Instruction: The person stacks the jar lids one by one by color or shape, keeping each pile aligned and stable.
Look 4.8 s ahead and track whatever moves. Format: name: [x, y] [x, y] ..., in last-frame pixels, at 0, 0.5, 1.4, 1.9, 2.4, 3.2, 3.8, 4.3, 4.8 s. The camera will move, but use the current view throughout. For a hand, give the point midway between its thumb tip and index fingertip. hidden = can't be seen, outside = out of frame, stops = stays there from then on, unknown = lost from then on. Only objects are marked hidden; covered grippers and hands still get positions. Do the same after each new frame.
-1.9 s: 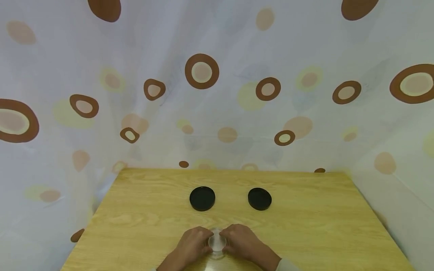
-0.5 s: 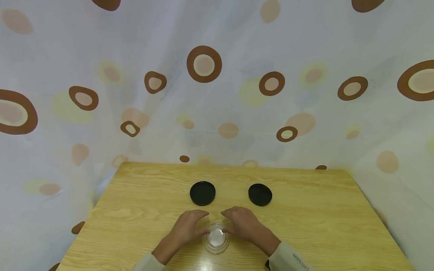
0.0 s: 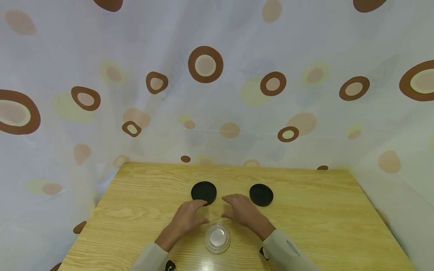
larger black jar lid: [204, 193] [204, 193] [204, 193] [204, 194] [204, 193] [208, 195] [211, 195] [218, 193] [224, 195]
left hand: [214, 208] [208, 199] [204, 194] [204, 194] unknown
right hand: [227, 204] [226, 195] [220, 193] [217, 194] [216, 193] [221, 194] [225, 194] [231, 192] [237, 195]

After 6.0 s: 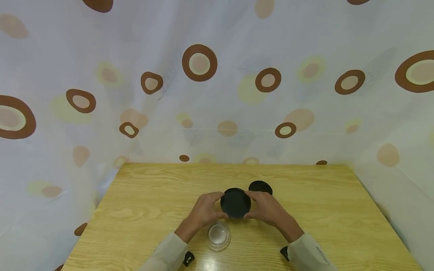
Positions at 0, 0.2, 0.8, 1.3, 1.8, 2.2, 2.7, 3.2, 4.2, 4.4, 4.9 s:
larger black jar lid: [235, 203] [237, 206] [242, 211] [246, 217] [248, 221] [251, 225] [252, 228] [253, 231] stops
left hand: [232, 202] [234, 205] [238, 209] [241, 216] [243, 217] [246, 221] [246, 225] [247, 228] [246, 232] [247, 233] [248, 222]
right hand: [248, 202] [249, 204] [254, 209] [257, 215] [259, 220] [263, 224] [262, 226] [263, 230] [263, 233] [264, 232] [269, 225]

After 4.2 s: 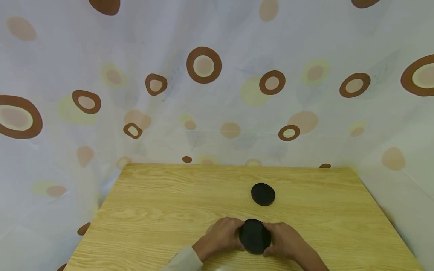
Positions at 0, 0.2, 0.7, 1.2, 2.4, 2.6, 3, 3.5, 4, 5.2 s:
left hand: [249, 235] [249, 235] [251, 224] [252, 217] [251, 203] [250, 201] [252, 198] [256, 196] [259, 198] [260, 193]
right hand: [265, 235] [267, 235] [272, 228] [274, 221] [274, 201] [273, 198] stops

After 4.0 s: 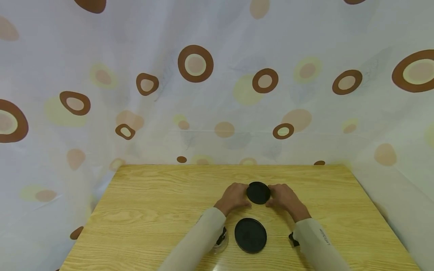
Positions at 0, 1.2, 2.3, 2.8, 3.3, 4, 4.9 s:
smaller black jar lid: [258, 193] [258, 194] [257, 196] [256, 199] [255, 205] [252, 216] [251, 230]
left hand: [254, 197] [255, 192] [253, 195] [252, 199] [251, 204] [248, 214] [247, 230]
right hand: [268, 196] [268, 194] [267, 196] [267, 199] [266, 205] [262, 215] [262, 230]

